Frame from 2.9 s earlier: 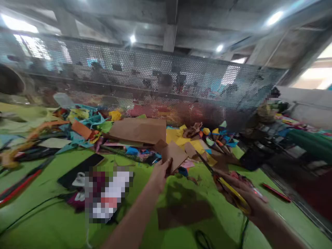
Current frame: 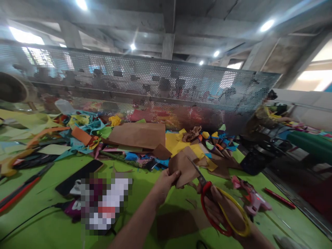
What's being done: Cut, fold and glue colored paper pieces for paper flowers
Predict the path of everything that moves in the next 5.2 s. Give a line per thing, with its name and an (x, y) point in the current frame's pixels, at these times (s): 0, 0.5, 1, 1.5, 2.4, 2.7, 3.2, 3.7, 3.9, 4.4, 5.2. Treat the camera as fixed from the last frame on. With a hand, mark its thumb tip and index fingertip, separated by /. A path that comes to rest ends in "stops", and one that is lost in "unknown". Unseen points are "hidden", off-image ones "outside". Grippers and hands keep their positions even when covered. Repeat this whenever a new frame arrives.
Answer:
scissors with red and yellow handles: (213, 195) (212, 194) (213, 191) (206, 178) (216, 186) stops
small brown paper piece: (183, 169) (185, 171) (187, 173) (180, 166) (190, 163) (185, 166) (189, 173) (185, 174) (186, 175) (188, 170) (190, 172)
small stack of brown paper pieces: (183, 169) (185, 171) (187, 173) (180, 166) (189, 163) (180, 165) (180, 168) (164, 172) stops
left hand: (183, 172)/(182, 173) (185, 173)/(186, 173) (187, 176)/(187, 179) (179, 169)/(178, 167) (177, 165)/(177, 168) (182, 173)/(178, 169) (180, 169)/(178, 164) (181, 172)/(178, 172) (185, 173)/(184, 172) (185, 172)/(187, 168) (181, 180)/(184, 167)
right hand: (209, 185)/(204, 198) (207, 183)/(201, 193) (206, 181)/(213, 202) (205, 179)/(204, 174) (203, 165)/(201, 167) (200, 175)/(196, 170) (194, 173)/(192, 168) (195, 183)/(185, 170) (191, 182)/(186, 180) (192, 171)/(194, 175) (196, 170)/(192, 177)

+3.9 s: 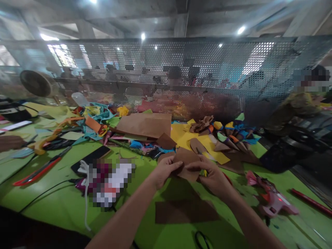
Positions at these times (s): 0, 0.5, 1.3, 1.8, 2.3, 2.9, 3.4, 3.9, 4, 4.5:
small brown paper piece: (187, 165) (191, 160) (193, 162) (195, 161) (195, 160) (194, 157) stops
left hand: (186, 163)/(186, 161) (187, 162)/(191, 158) (184, 170)/(188, 157) (184, 161)/(185, 168) (186, 163)/(184, 168) (185, 161)/(185, 157) (182, 163)/(185, 156) (181, 161)/(184, 157) (183, 160)/(184, 157) (185, 160)/(187, 158)
right hand: (193, 172)/(187, 169) (195, 161)/(197, 166) (199, 160)/(195, 167) (201, 159)/(199, 162) stops

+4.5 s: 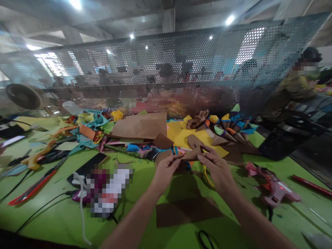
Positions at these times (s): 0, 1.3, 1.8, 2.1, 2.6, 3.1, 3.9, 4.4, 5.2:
small brown paper piece: (191, 155) (192, 157) (192, 156) (192, 156) (191, 156) (187, 162) (186, 162) (189, 160) (192, 157)
left hand: (182, 159)/(184, 156) (182, 161)/(185, 156) (183, 159)/(183, 167) (185, 161)/(182, 169) (184, 160)/(184, 169) (186, 162)/(186, 171) (184, 160)/(184, 170) (186, 161)/(188, 162) (183, 162)/(180, 170)
right hand: (198, 154)/(196, 158) (199, 155)/(199, 158) (199, 154)/(197, 157) (200, 154)/(198, 157) (199, 155)/(198, 159) (192, 160)/(191, 164) (193, 163)/(195, 167) (194, 161)/(194, 166) (198, 155)/(201, 160)

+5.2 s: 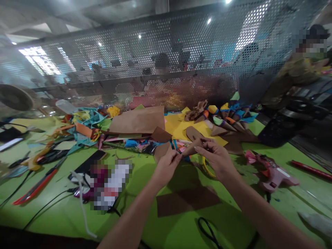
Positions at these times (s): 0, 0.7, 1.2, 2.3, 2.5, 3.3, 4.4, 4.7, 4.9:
small brown paper piece: (190, 149) (185, 152) (185, 151) (185, 152) (187, 150) (192, 146) stops
left hand: (181, 154)/(179, 162) (181, 152)/(185, 153) (183, 152)/(185, 152) unknown
right hand: (196, 147)/(200, 151) (186, 158)/(190, 160) (187, 155)/(190, 160) (188, 153)/(189, 152) (190, 150)/(191, 154) (200, 143)/(202, 147) (199, 143)/(202, 150) stops

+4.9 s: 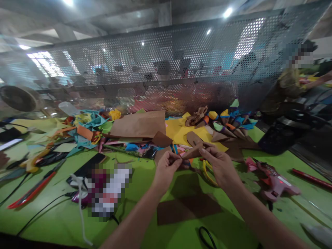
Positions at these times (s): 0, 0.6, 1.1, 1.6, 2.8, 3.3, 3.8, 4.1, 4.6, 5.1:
left hand: (185, 158)/(178, 159) (189, 165)/(188, 152) (191, 165)/(193, 158) (187, 161)/(188, 153) (186, 160)/(191, 171) (186, 163)/(187, 167) (187, 163)/(188, 164) (185, 163)/(186, 170) (190, 162)/(191, 165) (191, 162)/(191, 168)
right hand: (200, 149)/(203, 157) (194, 155)/(194, 161) (194, 155)/(193, 160) (192, 158)/(194, 160) (198, 151)/(197, 154) (201, 149)/(200, 153) (199, 152)/(197, 155) (196, 154)/(195, 159) (191, 159)/(190, 164) (190, 159)/(190, 153)

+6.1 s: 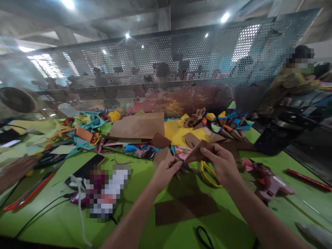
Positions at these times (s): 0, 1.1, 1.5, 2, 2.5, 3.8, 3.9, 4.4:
small brown paper piece: (196, 152) (193, 156) (192, 155) (193, 151) (193, 150) (189, 153) (188, 154) (187, 159)
left hand: (185, 161)/(184, 167) (188, 167)/(183, 171) (187, 163)/(182, 169) (187, 164)/(186, 166) (186, 161)/(185, 166) (186, 159)/(187, 169) (185, 158)/(186, 168) (186, 161)/(186, 169)
right hand: (201, 149)/(202, 149) (196, 152)/(196, 142) (195, 153)/(200, 156) (198, 150)/(200, 153) (197, 151)/(200, 153) (192, 155)/(192, 157) (191, 155)/(191, 153) (190, 156)/(192, 159)

